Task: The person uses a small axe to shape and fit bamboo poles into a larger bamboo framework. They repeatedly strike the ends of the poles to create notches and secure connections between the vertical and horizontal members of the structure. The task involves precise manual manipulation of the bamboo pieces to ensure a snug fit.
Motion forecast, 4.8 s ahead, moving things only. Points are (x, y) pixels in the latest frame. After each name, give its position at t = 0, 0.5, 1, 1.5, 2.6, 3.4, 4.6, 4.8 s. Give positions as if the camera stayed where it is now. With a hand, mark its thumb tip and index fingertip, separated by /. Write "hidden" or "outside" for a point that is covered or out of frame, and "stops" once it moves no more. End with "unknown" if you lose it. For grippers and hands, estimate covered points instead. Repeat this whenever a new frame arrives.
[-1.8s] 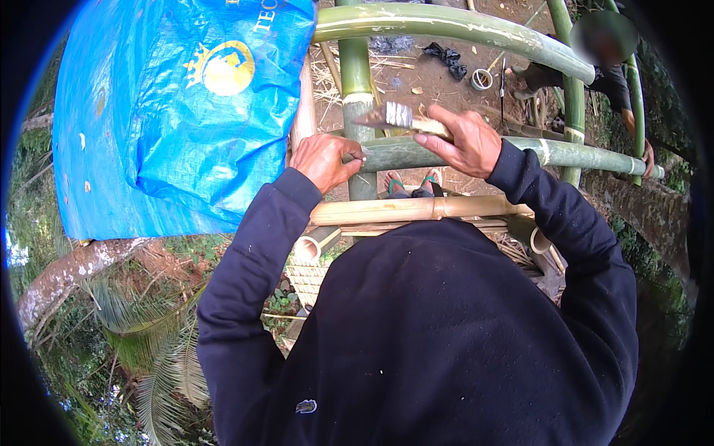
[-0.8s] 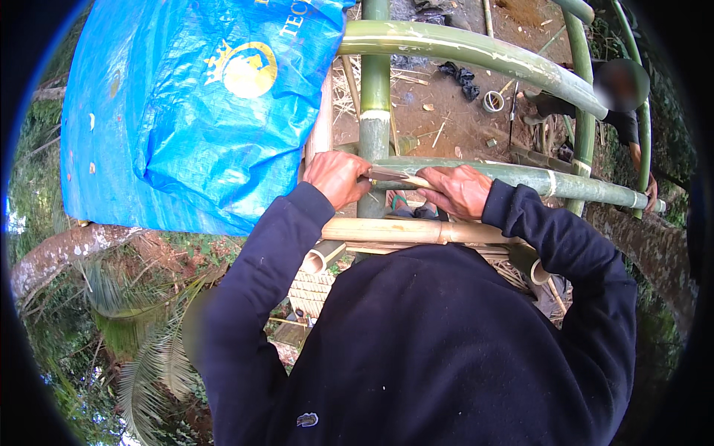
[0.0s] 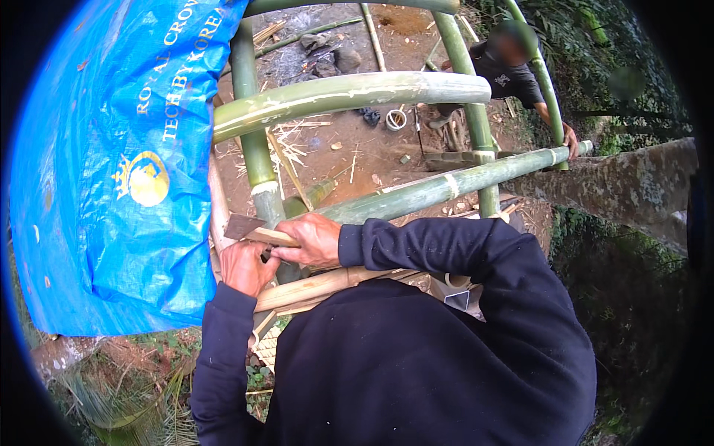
small axe with wooden handle: (259, 233) (273, 189) (284, 216) (283, 226) (309, 214) (309, 232) (305, 238) (319, 246)
left hand: (276, 257)/(269, 243) (276, 246)/(290, 239) (289, 238)/(297, 238) (287, 239)/(294, 235) (284, 238)/(290, 239) (285, 241)/(286, 248) stops
right hand: (276, 256)/(283, 240) (286, 225)/(286, 213) (296, 239)/(293, 227) (293, 244)/(293, 236) (321, 229)/(311, 211) (330, 241)/(318, 224) (326, 244)/(320, 232) (320, 251)/(310, 236)

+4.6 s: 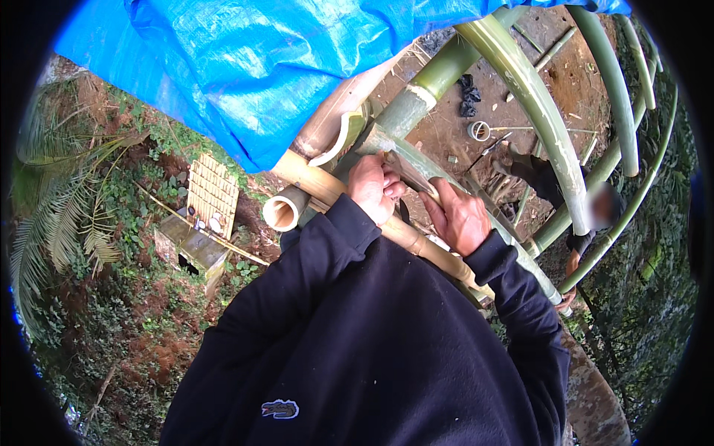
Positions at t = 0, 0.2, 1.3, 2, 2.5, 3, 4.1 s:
small axe with wooden handle: (415, 178) (432, 206) (439, 183) (387, 128) (391, 122) (421, 149) (428, 199)
left hand: (382, 155)/(382, 158) (383, 154)/(383, 159) (382, 150)/(388, 156) (328, 152)/(343, 154) (376, 164)/(385, 173) (387, 156)/(393, 159) (385, 157)/(394, 158)
right hand: (428, 204)/(434, 189) (427, 209)/(434, 190) (435, 203)/(445, 188) (381, 158)/(404, 161) (385, 156)/(399, 158) (412, 168)/(423, 161) (431, 204)/(441, 191)

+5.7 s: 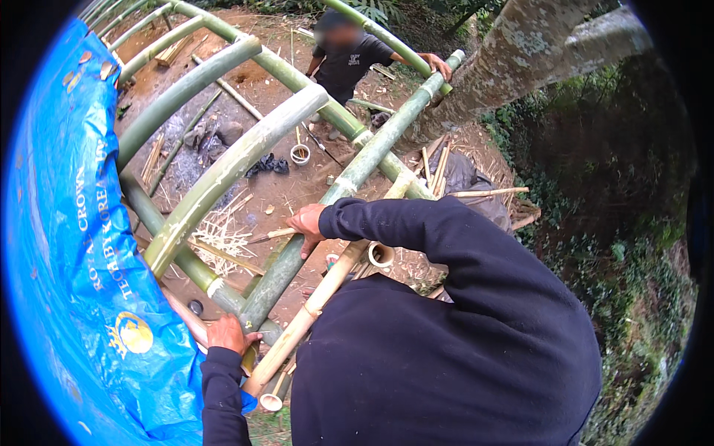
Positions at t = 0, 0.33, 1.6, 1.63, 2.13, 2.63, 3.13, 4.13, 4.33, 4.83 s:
small axe with wooden handle: (274, 234) (271, 232) (375, 119) (379, 117) (400, 118) (400, 119) (400, 118) (412, 104) (414, 105) (420, 103)
long straight green bamboo pole: (351, 180) (353, 179) (349, 177) (351, 177) (349, 179) (349, 178) (353, 179) (339, 200) stops
right hand: (306, 258)/(300, 229) (304, 256)/(297, 227) (385, 126)/(386, 120) (388, 125)/(391, 118) (388, 128)/(409, 126) (387, 127)/(409, 126) (387, 127)/(408, 126) (393, 121)/(416, 120) (395, 121)/(418, 120) (399, 121)/(422, 120)

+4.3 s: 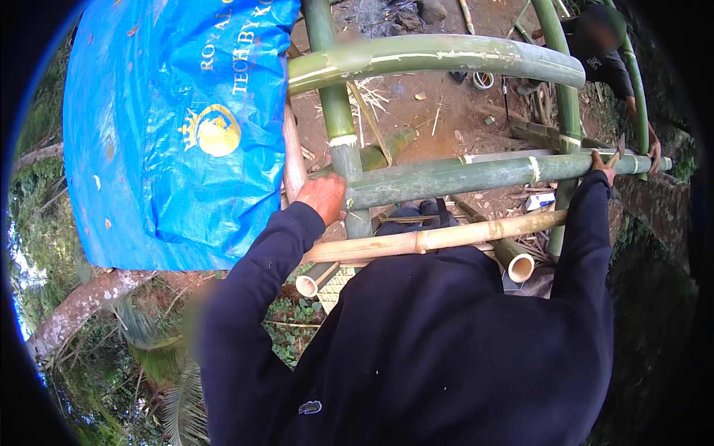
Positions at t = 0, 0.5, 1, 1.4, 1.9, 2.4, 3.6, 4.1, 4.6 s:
small axe with wooden handle: (615, 157) (620, 161) (619, 151) (618, 151) (542, 94) (341, 196) (403, 179) (416, 194) (391, 187)
long straight green bamboo pole: (513, 171) (513, 174) (510, 170) (513, 165) (490, 177) stops
left hand: (340, 214)/(333, 189) (341, 218)/(335, 194) (449, 207)/(444, 182) (477, 165)/(473, 164) (483, 162)/(478, 163) (490, 158)/(486, 154) (488, 159)/(485, 154) (495, 156)/(493, 150) (494, 155)/(491, 150)
right hand: (593, 150)/(606, 170) (595, 153)/(609, 173) (595, 145)/(606, 166) (599, 145)/(603, 165) (546, 121)/(542, 102) (364, 191)/(346, 178) (413, 181)/(403, 165) (410, 190)/(394, 176) (410, 186)/(397, 173)

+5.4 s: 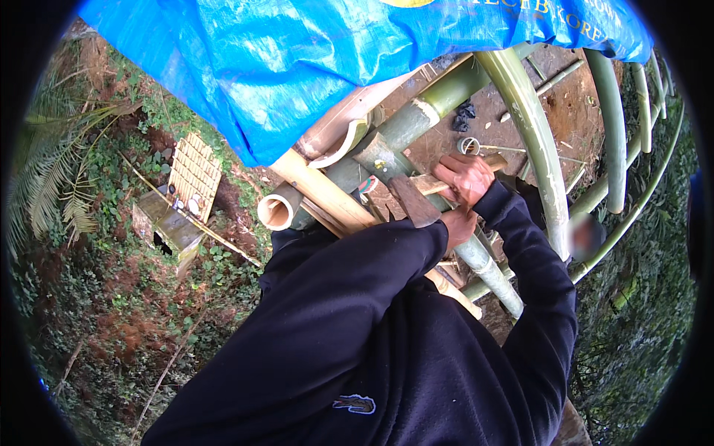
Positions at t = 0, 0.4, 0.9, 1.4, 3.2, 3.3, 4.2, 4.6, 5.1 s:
small axe with wooden handle: (427, 190) (425, 193) (427, 225) (413, 174) (429, 206) (414, 184) (440, 235) (435, 213) (404, 190)
right hand: (438, 189)/(436, 171) (437, 197)/(436, 178) (425, 205)/(428, 185) (420, 179)/(407, 156) (429, 202)/(434, 182) (427, 201)/(434, 181) (430, 217)/(434, 194) (432, 205)/(434, 185) (415, 202)/(422, 187)

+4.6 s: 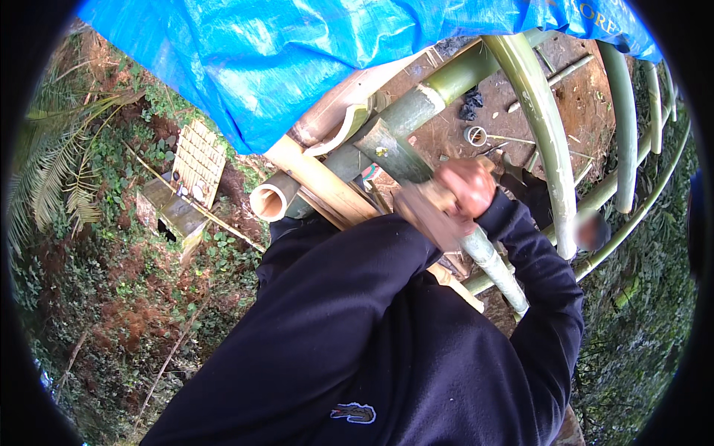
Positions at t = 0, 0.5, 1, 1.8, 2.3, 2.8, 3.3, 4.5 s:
small axe with wooden handle: (437, 205) (405, 180) (402, 165) (556, 312) (429, 367) (445, 326) (451, 320) (434, 373)
left hand: (466, 222)/(471, 212) (466, 219)/(467, 210) (466, 222)/(466, 213) (456, 218)/(464, 212) (441, 218)/(464, 202) (459, 227)/(474, 205) (501, 211)/(509, 206) (474, 336)/(474, 331)
right hand: (434, 197)/(437, 176) (417, 193)/(424, 177) (423, 186)/(431, 168) (543, 302)/(549, 295) (428, 359)/(431, 356) (437, 320)/(448, 318) (440, 320)/(452, 317) (434, 365)/(436, 356)

